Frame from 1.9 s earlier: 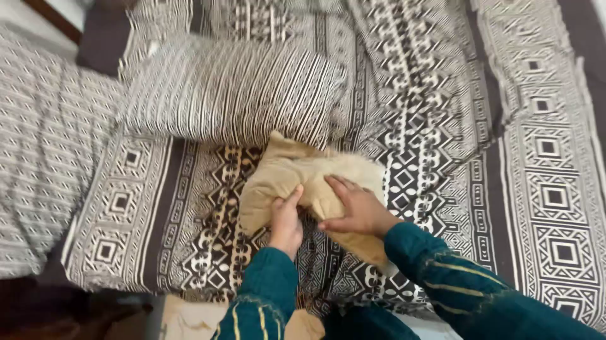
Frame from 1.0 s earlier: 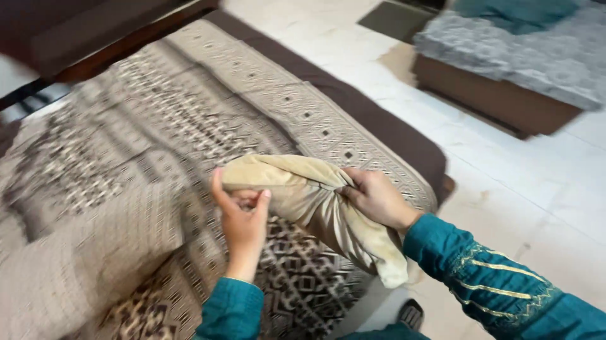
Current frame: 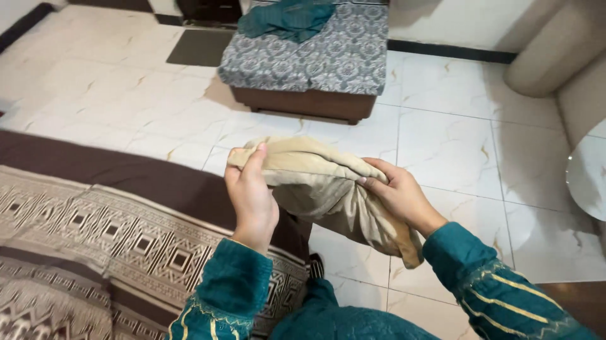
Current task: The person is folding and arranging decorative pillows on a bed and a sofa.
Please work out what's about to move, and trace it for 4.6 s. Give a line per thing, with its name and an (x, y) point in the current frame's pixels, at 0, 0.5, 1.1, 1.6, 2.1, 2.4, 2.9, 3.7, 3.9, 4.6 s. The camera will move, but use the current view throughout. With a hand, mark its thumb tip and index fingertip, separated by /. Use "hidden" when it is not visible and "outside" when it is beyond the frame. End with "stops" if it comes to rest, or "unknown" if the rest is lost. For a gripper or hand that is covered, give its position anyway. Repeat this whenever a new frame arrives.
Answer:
beige quilted cushion: (324, 189) (320, 113) (289, 64) (244, 53) (159, 49) (128, 52) (81, 38) outside outside outside
left hand: (259, 146)/(257, 149) (259, 64)/(258, 57) (232, 45)/(219, 43) (160, 70)/(186, 72) (119, 65)/(119, 75) (93, 61)/(90, 72) (49, 43)/(41, 54) outside outside outside
right hand: (361, 179)/(357, 164) (377, 103)/(357, 120) (337, 42)/(338, 40) (276, 13)/outside (190, 8)/outside (148, 7)/outside outside outside outside outside

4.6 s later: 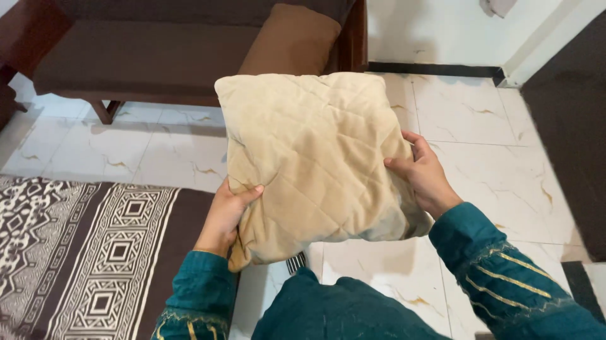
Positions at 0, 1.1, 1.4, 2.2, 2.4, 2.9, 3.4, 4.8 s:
beige quilted cushion: (317, 162) (250, 60) (242, 50) (222, 43) (222, 43) (222, 43) (222, 43) hidden
left hand: (262, 188)/(255, 168) (212, 65)/(206, 64) (205, 50)/(200, 50) (188, 44)/(164, 34) (187, 50)/(162, 40) (193, 77)/(157, 73) (168, 121)/(124, 129) (3, 113)/outside
right hand: (386, 160)/(396, 133) (289, 28)/(292, 16) (278, 19)/(281, 8) (251, 21)/(253, 1) (242, 20)/(241, 1) (224, 31)/(211, 9) (176, 56)/(153, 38) (12, 64)/outside

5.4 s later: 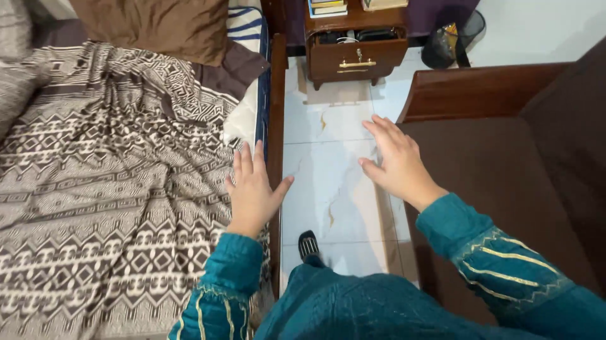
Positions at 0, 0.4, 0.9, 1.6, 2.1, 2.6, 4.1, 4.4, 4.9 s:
brown pillow: (156, 25) (156, 25) (156, 25) (156, 25) (156, 25) (156, 25) (186, 12) (211, 21) outside
left hand: (292, 180)/(256, 142) (278, 108)/(246, 73) (261, 54)/(228, 26) (218, 19)/(184, 1) (193, 20)/(159, 2) (194, 16)/(163, 5) (196, 21)/(188, 32) (193, 9)/(201, 31) outside
right hand: (363, 163)/(366, 124) (337, 90)/(341, 54) (314, 27)/outside outside outside outside outside outside (367, 3)/outside

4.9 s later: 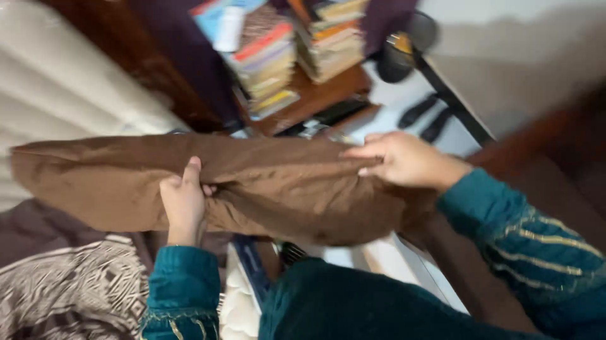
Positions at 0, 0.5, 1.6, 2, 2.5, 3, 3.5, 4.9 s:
brown pillow: (213, 187) (563, 137) outside outside outside hidden hidden hidden
left hand: (194, 158)/(203, 181) (593, 71)/(560, 99) outside outside outside outside outside unknown
right hand: (362, 175)/(345, 155) outside outside outside outside outside outside unknown

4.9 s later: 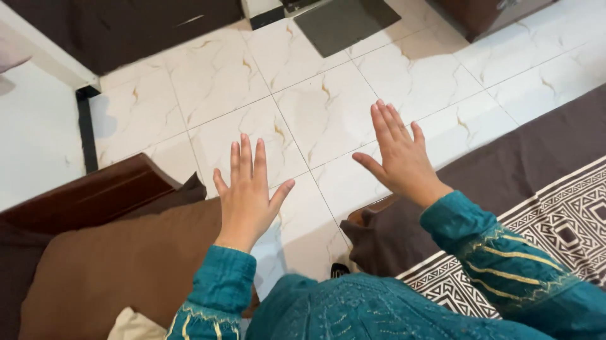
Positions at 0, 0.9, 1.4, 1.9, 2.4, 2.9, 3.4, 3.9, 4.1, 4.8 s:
left hand: (292, 182)/(258, 141) (311, 55)/(300, 15) (402, 1)/outside outside outside outside outside outside outside outside
right hand: (355, 154)/(376, 104) (382, 59)/(418, 27) (462, 19)/outside outside outside outside outside outside outside outside

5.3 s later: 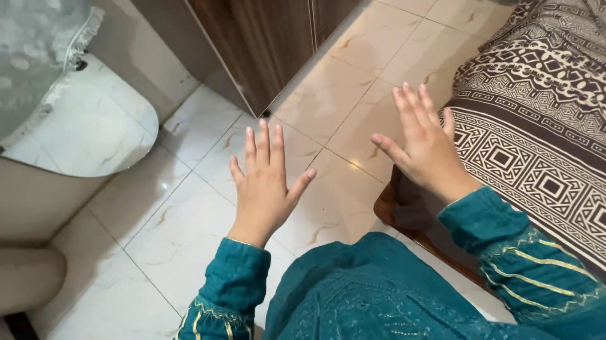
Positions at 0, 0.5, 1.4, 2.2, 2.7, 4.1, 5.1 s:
left hand: (312, 169)/(275, 124) (324, 88)/(297, 47) outside outside outside outside outside
right hand: (377, 137)/(398, 86) (380, 68)/(401, 27) outside outside outside outside outside

